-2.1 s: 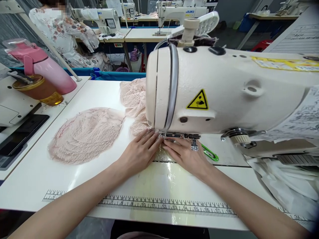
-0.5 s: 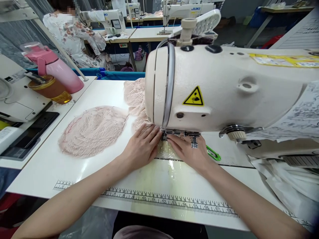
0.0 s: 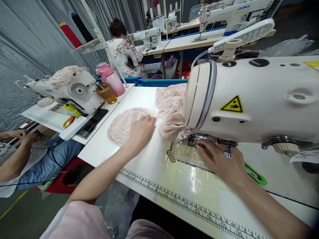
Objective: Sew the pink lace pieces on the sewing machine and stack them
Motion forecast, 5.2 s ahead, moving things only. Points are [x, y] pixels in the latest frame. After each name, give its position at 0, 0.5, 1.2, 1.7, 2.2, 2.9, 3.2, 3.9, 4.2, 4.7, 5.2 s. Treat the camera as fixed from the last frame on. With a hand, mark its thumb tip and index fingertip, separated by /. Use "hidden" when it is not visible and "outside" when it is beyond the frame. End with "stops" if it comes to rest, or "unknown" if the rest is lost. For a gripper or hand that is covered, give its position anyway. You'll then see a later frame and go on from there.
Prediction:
pink lace piece: [129, 125] [132, 126] [159, 157] [184, 169] [178, 164] [177, 162] [177, 160] [176, 152] [179, 149] [180, 148] [177, 144]
left hand: [156, 125]/[155, 126] [146, 123]/[145, 128] [166, 134]/[163, 138] [198, 165]/[198, 147] [191, 159]/[196, 145] [191, 157]/[196, 143] [190, 157]/[196, 142] [171, 179]/[177, 177] [180, 163]/[178, 158] [189, 160]/[184, 163] [188, 160]/[187, 158]
right hand: [201, 147]/[199, 141] [201, 144]/[200, 141] [206, 143]/[201, 141] [211, 147]/[199, 145] [206, 153]/[195, 143] [207, 151]/[196, 143] unknown

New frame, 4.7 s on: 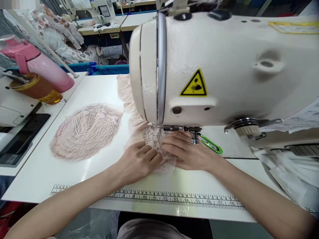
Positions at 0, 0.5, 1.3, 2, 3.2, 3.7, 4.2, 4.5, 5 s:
pink lace piece: [151, 143] [147, 139] [147, 138] [146, 137] [143, 133] [145, 133] [146, 133] [144, 132] [143, 130]
left hand: [160, 154]/[156, 158] [159, 154]/[159, 152] [161, 156]/[162, 150] [156, 150]/[159, 146] [155, 146]/[161, 134] [159, 146]/[163, 135] [159, 146]/[164, 139] [155, 143]/[159, 140] [155, 143]/[162, 134]
right hand: [167, 157]/[164, 149] [170, 151]/[164, 152] [171, 146]/[166, 149] [167, 147]/[162, 148] [171, 141]/[162, 142] [172, 140]/[165, 138] unknown

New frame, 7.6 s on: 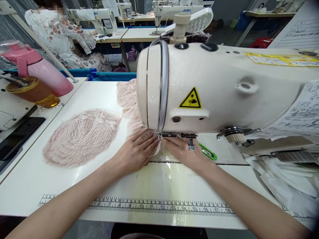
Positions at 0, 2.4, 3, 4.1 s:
right hand: [171, 144]/[162, 140] [170, 145]/[163, 142] [164, 150]/[160, 141] [163, 148]/[160, 139]

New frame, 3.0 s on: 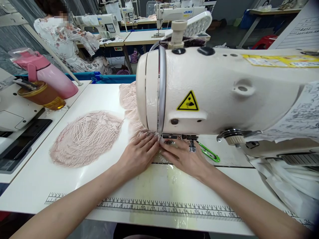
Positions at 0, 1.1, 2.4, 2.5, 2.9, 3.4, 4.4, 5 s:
pink lace piece: [143, 135] [142, 133] hidden hidden [142, 118] [142, 118] hidden hidden
pink lace piece: [86, 139] [86, 139] [86, 139] [86, 139] [86, 139] [126, 136] [148, 158] [147, 156]
right hand: [165, 151]/[161, 142] [164, 149]/[161, 140] [170, 141]/[171, 140] unknown

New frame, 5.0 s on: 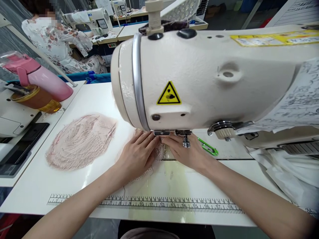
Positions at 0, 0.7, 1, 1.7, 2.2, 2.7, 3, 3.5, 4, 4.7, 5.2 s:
pink lace piece: [143, 154] [143, 153] [142, 152] [146, 147] [143, 144] [142, 143] [141, 144] [141, 142] [144, 141] [145, 140] [145, 138]
left hand: [154, 151]/[161, 137] [144, 188]/[148, 166] [121, 177]/[131, 168] [144, 148]/[146, 155] [152, 151]/[161, 141] [149, 151]/[160, 141] [145, 152]/[159, 140] [144, 151]/[157, 137] [147, 151]/[157, 136] [153, 151]/[157, 137] [152, 148]/[159, 141]
right hand: [170, 140]/[159, 139] [171, 142]/[163, 142] [168, 151]/[159, 150] [165, 150]/[160, 152] [163, 151]/[158, 153] [160, 152]/[156, 154] [157, 152]/[153, 155] [159, 150]/[153, 152] [163, 147]/[157, 149] [172, 144]/[162, 141] [171, 143]/[162, 139]

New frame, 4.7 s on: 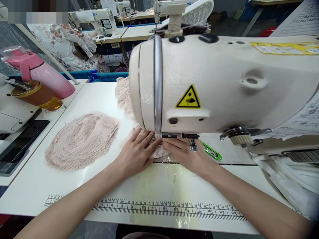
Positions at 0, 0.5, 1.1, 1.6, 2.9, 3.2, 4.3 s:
pink lace piece: [149, 142] [148, 140] [142, 138] [144, 138] [144, 138] [143, 139] [143, 142]
left hand: [156, 154]/[160, 139] [156, 151]/[163, 144] [152, 149]/[159, 143] [153, 149]/[158, 140] [156, 147]/[158, 146] [154, 145]/[156, 145] [156, 161]/[163, 143]
right hand: [175, 147]/[165, 143] [175, 145]/[165, 141] [165, 149]/[160, 150] [168, 147]/[163, 149] [171, 145]/[166, 142] [170, 147]/[162, 148] [164, 162]/[158, 163]

